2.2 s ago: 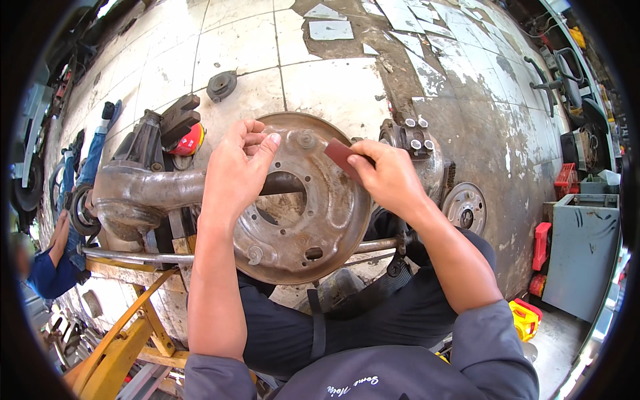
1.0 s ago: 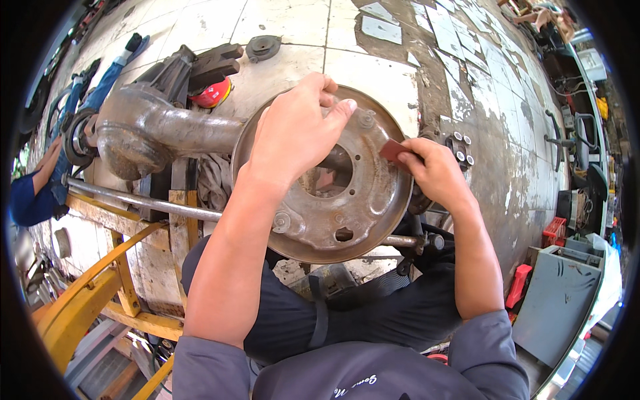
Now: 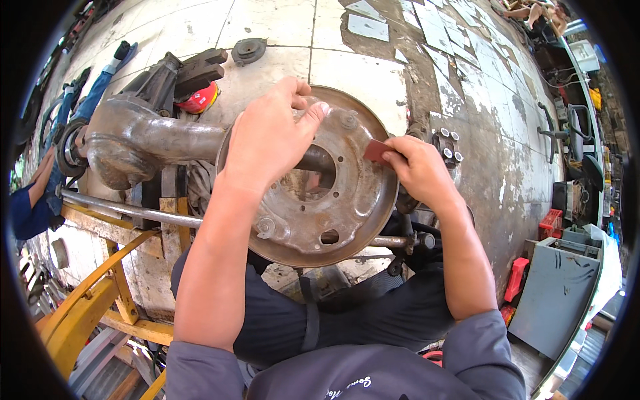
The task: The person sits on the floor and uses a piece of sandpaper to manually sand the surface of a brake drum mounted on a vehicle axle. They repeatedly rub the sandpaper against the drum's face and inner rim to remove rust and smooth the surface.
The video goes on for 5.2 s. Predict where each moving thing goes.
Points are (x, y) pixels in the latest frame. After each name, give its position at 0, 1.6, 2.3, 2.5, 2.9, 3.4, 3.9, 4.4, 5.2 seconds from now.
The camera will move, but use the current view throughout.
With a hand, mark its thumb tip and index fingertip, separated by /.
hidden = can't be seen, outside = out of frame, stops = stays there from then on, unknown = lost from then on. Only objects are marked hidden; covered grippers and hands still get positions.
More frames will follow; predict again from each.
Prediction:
reddish-brown sandpaper sheet: (376, 151) (377, 151) (383, 181) (386, 167) (388, 167) (388, 170) (385, 173) (390, 163) (395, 155)
left hand: (318, 107)/(300, 96) (318, 114)/(298, 99) (338, 101)/(316, 87) (342, 99)/(319, 84) (342, 96)/(317, 79) (320, 86)/(301, 75) (318, 87)/(297, 74) (320, 86)/(300, 74) (313, 83)/(294, 73)
right hand: (384, 154)/(382, 146) (383, 157)/(382, 150) (386, 169)/(390, 172) (389, 158)/(392, 164) (392, 158)/(396, 162) (392, 157)/(395, 162) (390, 163)/(395, 168) (394, 151)/(400, 156) (400, 146)/(404, 149)

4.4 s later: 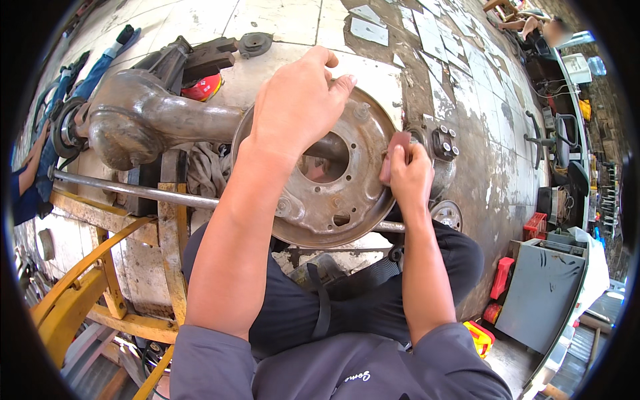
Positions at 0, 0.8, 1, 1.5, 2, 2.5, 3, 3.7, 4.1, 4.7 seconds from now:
reddish-brown sandpaper sheet: (393, 156) (398, 149) (414, 147) (381, 156) (380, 154) (373, 153) (381, 155) stops
left hand: (347, 77)/(326, 66) (341, 75)/(320, 64) (337, 72)/(315, 59) (334, 75)/(312, 63) (331, 77)/(310, 64) stops
right hand: (398, 145)/(402, 150) (403, 140)/(406, 144) (416, 152)/(417, 151) (392, 163)/(393, 158) (391, 160)/(387, 155) (395, 164)/(385, 154) (399, 163)/(393, 157) (402, 165)/(395, 157) stops

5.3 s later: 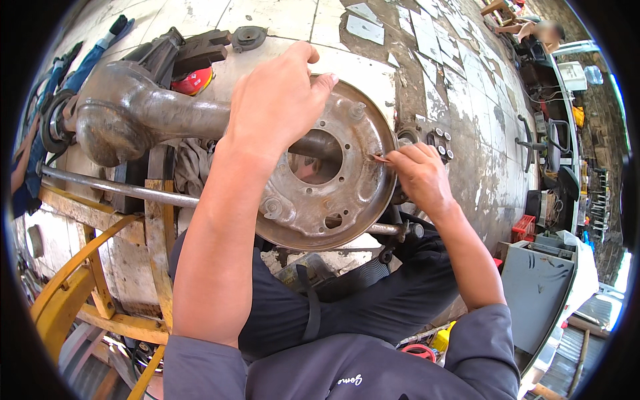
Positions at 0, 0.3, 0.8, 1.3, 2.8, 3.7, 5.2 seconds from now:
reddish-brown sandpaper sheet: (379, 158) (371, 157) (382, 159) (421, 151) (362, 164) (339, 158) (338, 159)
left hand: (329, 76)/(309, 59) (329, 78)/(309, 61) (332, 75)/(311, 59) (356, 115)/(343, 94) (350, 177)/(360, 166) (378, 210)/(366, 163) (378, 213)/(367, 166)
right hand: (395, 168)/(388, 160) (389, 166)/(386, 160) (392, 168)/(390, 161) (420, 149)/(421, 135) (454, 133)/(437, 127) (442, 145)/(428, 132) (435, 152)/(444, 134)

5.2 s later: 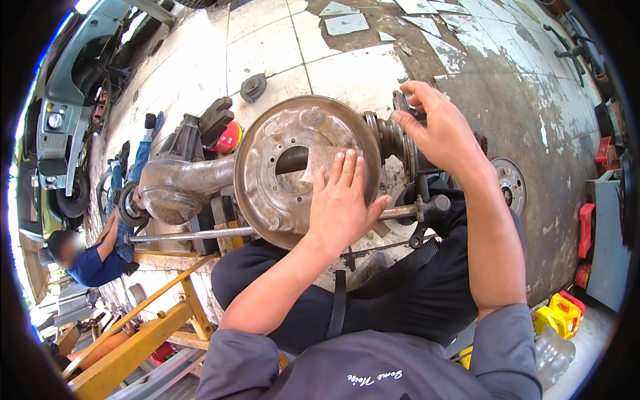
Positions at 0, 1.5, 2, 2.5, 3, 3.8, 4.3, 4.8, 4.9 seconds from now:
left hand: (385, 198)/(356, 157) (371, 188)/(347, 153) (370, 185)/(347, 151) (369, 187)/(347, 153) (368, 188)/(347, 154) (369, 183)/(352, 151) (373, 188)/(350, 151) (387, 202)/(357, 159) (388, 199)/(357, 156)
right hand: (399, 113)/(408, 88) (388, 119)/(395, 95) (386, 121)/(393, 95) (386, 123)/(392, 97) (405, 106)/(414, 84) (397, 107)/(407, 86) (395, 111)/(405, 87) unknown

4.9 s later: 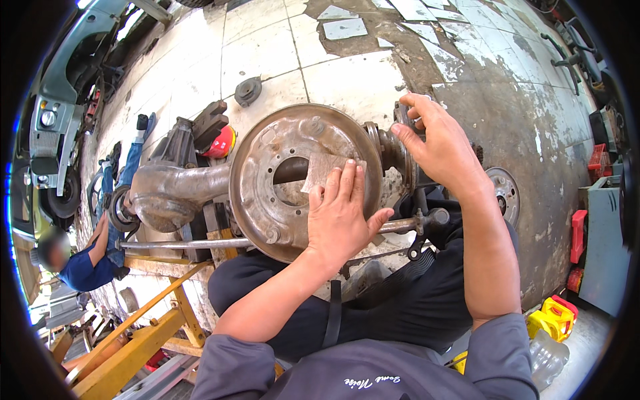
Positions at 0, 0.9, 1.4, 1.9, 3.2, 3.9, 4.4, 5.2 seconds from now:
reddish-brown sandpaper sheet: (325, 171) (326, 170) (321, 167) (327, 171) (340, 178) (320, 160) (318, 153) (319, 160)
left hand: (388, 212)/(356, 168) (382, 207)/(360, 168) (373, 203)/(347, 166) (373, 201)/(348, 166) (376, 215)/(360, 182) (364, 197)/(342, 165) (356, 190)/(336, 158) (356, 196)/(348, 170)
right hand: (398, 125)/(407, 103) (397, 129)/(405, 105) (395, 130)/(404, 102) (390, 132)/(396, 107) (390, 138)/(396, 113) (386, 137)/(392, 109) stops

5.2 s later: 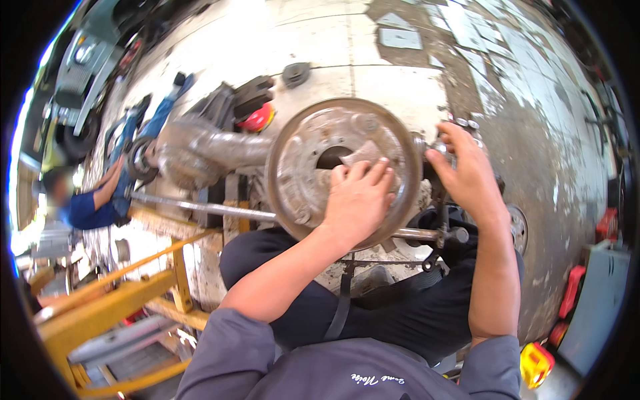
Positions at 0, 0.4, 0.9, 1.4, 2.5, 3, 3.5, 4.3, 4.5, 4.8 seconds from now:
reddish-brown sandpaper sheet: (364, 156) (381, 182) (372, 185) (469, 109) (475, 91) (477, 91) (472, 98) (467, 101) stops
grey cloth rag: hidden (253, 196) (253, 196) (277, 189) (150, 232) (347, 174) (340, 194) (383, 128) (404, 140) (404, 140)
left hand: (390, 198)/(389, 172) (380, 206)/(385, 192) (215, 201)/(213, 188) (292, 214)/(276, 210) (112, 258)/(111, 245) (338, 149)/(329, 151) (390, 206)/(396, 192) (374, 153)/(388, 133) (383, 157)/(402, 139) (376, 155)/(400, 148)
right hand: (433, 153)/(442, 128) (416, 181)/(413, 159) (403, 202)/(393, 193) (504, 140)/(495, 121) (512, 124)/(505, 106) (508, 119)/(501, 105) (506, 124)/(498, 111) (500, 127)/(494, 112) (498, 125)/(491, 113) (496, 125)/(489, 114)

